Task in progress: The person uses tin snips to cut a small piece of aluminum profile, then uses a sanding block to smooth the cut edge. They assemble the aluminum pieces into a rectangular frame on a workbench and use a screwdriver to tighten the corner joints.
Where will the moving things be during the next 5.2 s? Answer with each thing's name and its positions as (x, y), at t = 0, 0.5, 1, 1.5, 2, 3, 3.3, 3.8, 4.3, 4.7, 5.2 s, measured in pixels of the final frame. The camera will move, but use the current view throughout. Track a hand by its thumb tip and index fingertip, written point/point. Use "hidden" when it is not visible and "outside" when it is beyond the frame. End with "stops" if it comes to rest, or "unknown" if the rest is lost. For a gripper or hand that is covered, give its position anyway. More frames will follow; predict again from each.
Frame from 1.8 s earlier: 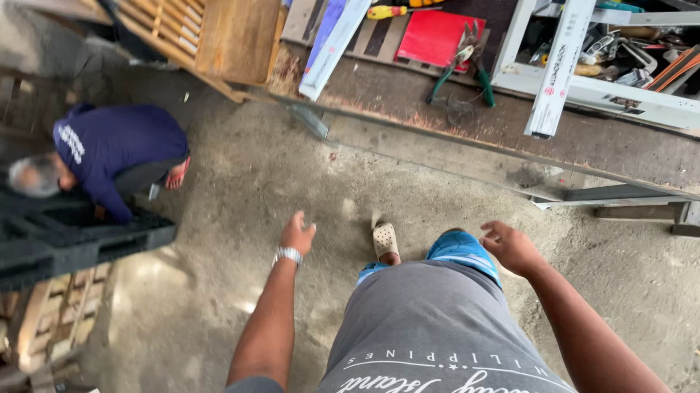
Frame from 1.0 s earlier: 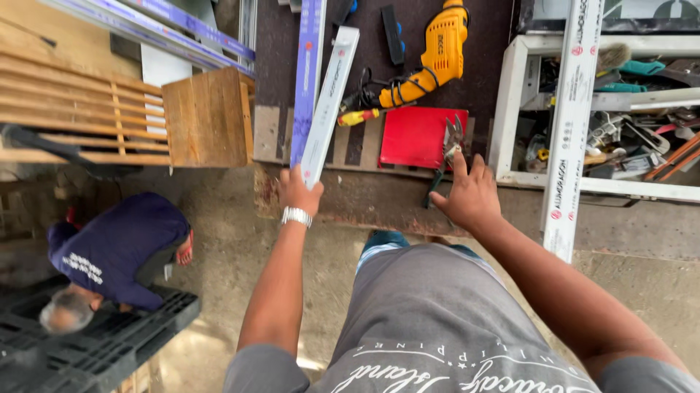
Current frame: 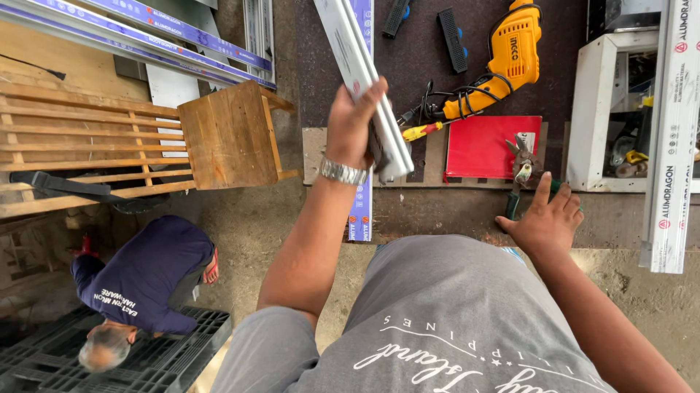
short white aluminum profile: (359, 71) (369, 47) (375, 53) (374, 53) (369, 44) (339, 71) (344, 74) (352, 83) (353, 86) (352, 90) (353, 92)
green-handled tin snips: (523, 178) (523, 178) (530, 182) (530, 188) (536, 209) (518, 200) (518, 200) (520, 200) (519, 204) (513, 204) (512, 205)
left hand: (383, 89)/(375, 85) (359, 31)/(382, 50) (368, 49)/(386, 48) (360, 44)/(386, 40) (346, 38)/(380, 43) (333, 76)/(364, 77) (341, 79)/(369, 79) (350, 85)/(376, 94) (351, 94)/(379, 99) (350, 94)/(379, 98) (343, 94)/(375, 96)
right hand: (498, 221)/(550, 172) (508, 225)/(552, 174) (513, 226)/(552, 177) (530, 226)/(547, 185) (539, 250)/(552, 178) (524, 245)/(542, 171) (521, 246)/(536, 171) (515, 243)/(538, 176) (514, 243)/(533, 183) (512, 242)/(527, 186) (513, 247)/(534, 174)

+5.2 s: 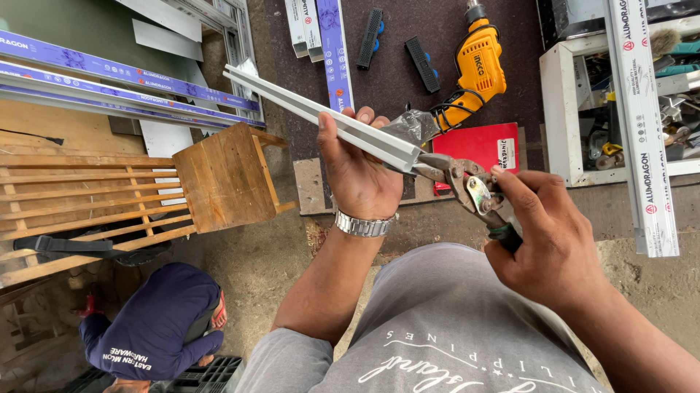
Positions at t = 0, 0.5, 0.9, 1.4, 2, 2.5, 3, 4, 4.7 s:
short white aluminum profile: (326, 118) (318, 107) (325, 106) (324, 106) (325, 90) (327, 98) (324, 72) (566, 171) (647, 227)
green-handled tin snips: (483, 198) (478, 185) (486, 177) (487, 172) (488, 160) (499, 165) (587, 195) (625, 133) outside
left hand: (320, 121)/(349, 119) (300, 106)/(327, 110) (309, 100)/(334, 102) (310, 98)/(331, 104) (306, 83)/(332, 81) (322, 86)/(344, 94) (375, 152)/(364, 102) (606, 238)/(579, 170) (681, 229)/(664, 204)
right hand: (497, 237)/(501, 168) (509, 247)/(511, 162) (514, 244)/(524, 156) (523, 237)/(521, 155) (529, 238)/(528, 146) (536, 226)/(537, 149) (587, 245)/(587, 178) (622, 216)/(562, 161) outside

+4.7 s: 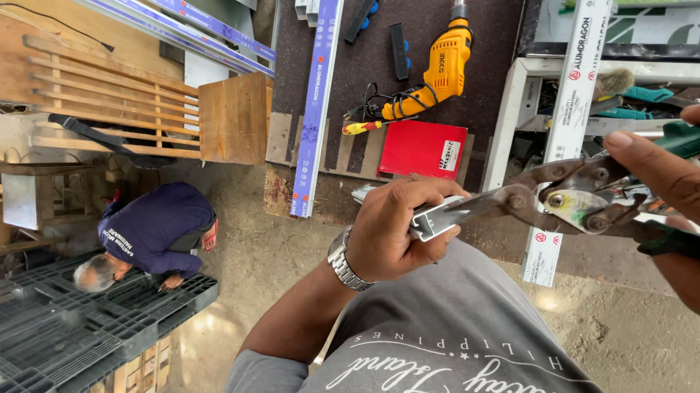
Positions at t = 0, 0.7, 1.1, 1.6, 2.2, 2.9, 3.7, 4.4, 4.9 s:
short white aluminum profile: (424, 216) (417, 235) (416, 237) (418, 239) (420, 241) (412, 236) (404, 235) (407, 240) (409, 238)
green-handled tin snips: (585, 202) (577, 219) (570, 216) (571, 208) (569, 215) (521, 233) (515, 227) (517, 230) (519, 231)
left hand: (460, 230)/(438, 197) (465, 255)/(460, 205) (467, 253)/(462, 206) (469, 254)/(460, 204) (471, 257)/(462, 210) (458, 244)/(443, 205) (454, 240)/(436, 202) (454, 242)/(437, 206) (457, 243)/(440, 207)
right hand: (610, 210)/(615, 146) (598, 203)/(597, 157) (607, 196)/(600, 150) (606, 204)/(582, 158) (602, 209)/(592, 174) (540, 195)/(556, 197) (543, 210)/(587, 193) (542, 233)/(532, 176) (534, 177)/(526, 228)

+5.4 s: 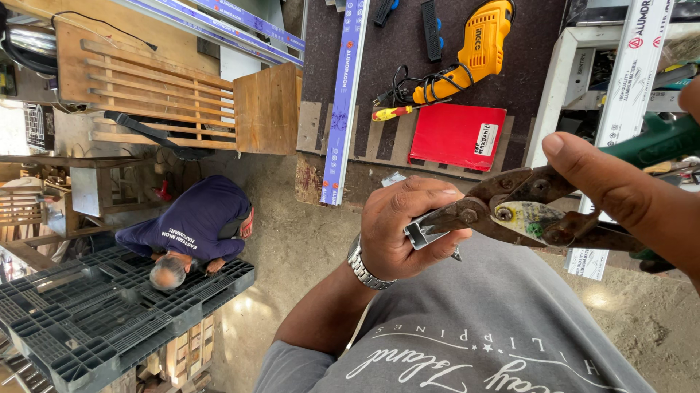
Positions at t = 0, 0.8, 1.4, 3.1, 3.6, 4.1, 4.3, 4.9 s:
short white aluminum profile: (419, 228) (422, 230) (417, 228) (346, 207) (312, 226) (321, 219) (332, 207) (283, 187)
green-handled tin snips: (545, 214) (555, 208) (543, 209) (543, 200) (525, 184) (505, 165) (478, 138) (412, 141)
left hand: (469, 236)/(450, 196) (474, 237)/(452, 197) (466, 233)/(447, 195) (382, 256)/(362, 232) (322, 280)/(317, 237) (336, 247)/(323, 220) (345, 215)/(321, 192) (302, 188)/(299, 165)
right hand: (544, 156)/(541, 170) (626, 175)/(598, 175) (606, 175)/(621, 175) (557, 159)/(564, 159) unknown

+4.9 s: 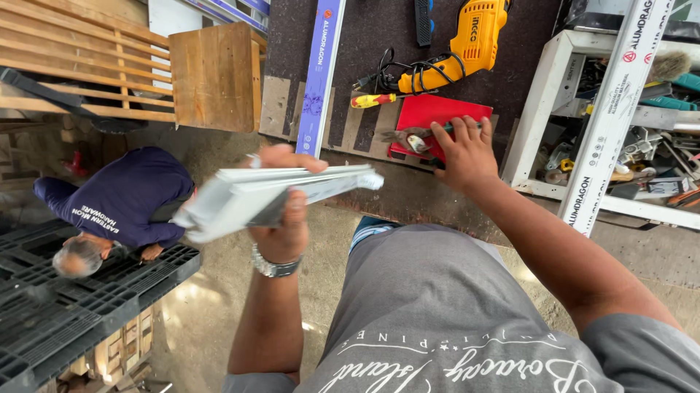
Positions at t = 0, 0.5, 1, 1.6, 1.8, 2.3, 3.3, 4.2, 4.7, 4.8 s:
short white aluminum profile: (279, 194) (280, 97) (239, 49) (247, 44) (233, 60) (247, 122) (257, 135) (254, 125) (259, 122) (261, 120)
green-handled tin snips: (427, 140) (410, 113) (393, 112) stops
black roller block with blue wheels: (424, 20) (424, 20) (424, 20) (406, 2) (374, 15) (213, 77) (145, 102) (234, 32) (142, 25) (129, 31)
left hand: (304, 196)/(298, 165) (292, 110)/(289, 70) (212, 77)/(252, 3) (246, 60)/(284, 35) (189, 67)/(280, 60) (210, 181)/(274, 114) (231, 196)/(279, 128) (233, 191)/(267, 113) (245, 187)/(274, 107) (247, 186)/(277, 105)
right hand: (437, 173)/(436, 122) (407, 148)/(410, 117) (416, 30)/outside (406, 17)/outside (368, 15)/outside (155, 82)/outside (156, 118)/outside outside outside (51, 9)/outside

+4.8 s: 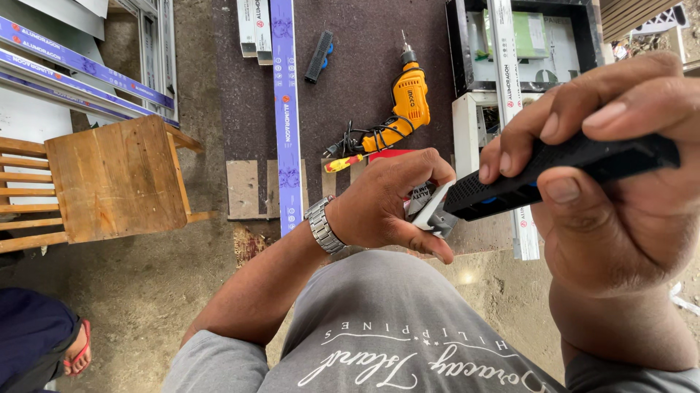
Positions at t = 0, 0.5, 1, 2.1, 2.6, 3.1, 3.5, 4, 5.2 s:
short white aluminum profile: (431, 207) (432, 206) (421, 202) (464, 202) (503, 192) (337, 214) (361, 231) (462, 279) (435, 233)
black roller block with blue wheels: (558, 175) (518, 199) (451, 204) (538, 193) hidden hidden hidden hidden hidden
black roller block with blue wheels: (319, 56) (319, 56) (319, 56) (319, 56) (325, 59) (245, 90) (335, 92) (449, 139) (578, 186)
left hand: (441, 268)/(443, 193) (445, 266)/(451, 193) (438, 261)/(444, 182) (342, 113)/(328, 98) (324, 75)/(316, 75) (258, 124)/(281, 118) (336, 152)/(356, 147) (458, 202)/(465, 175) (461, 265)/(480, 230)
right hand: (554, 172)/(578, 138) (503, 204)/(556, 157) (462, 240)/(443, 178) (482, 200)/(529, 167) (606, 183)/(639, 177) (447, 185)/(435, 185) (394, 217)/(392, 220) (480, 179)/(576, 46) (612, 204)/(651, 152)

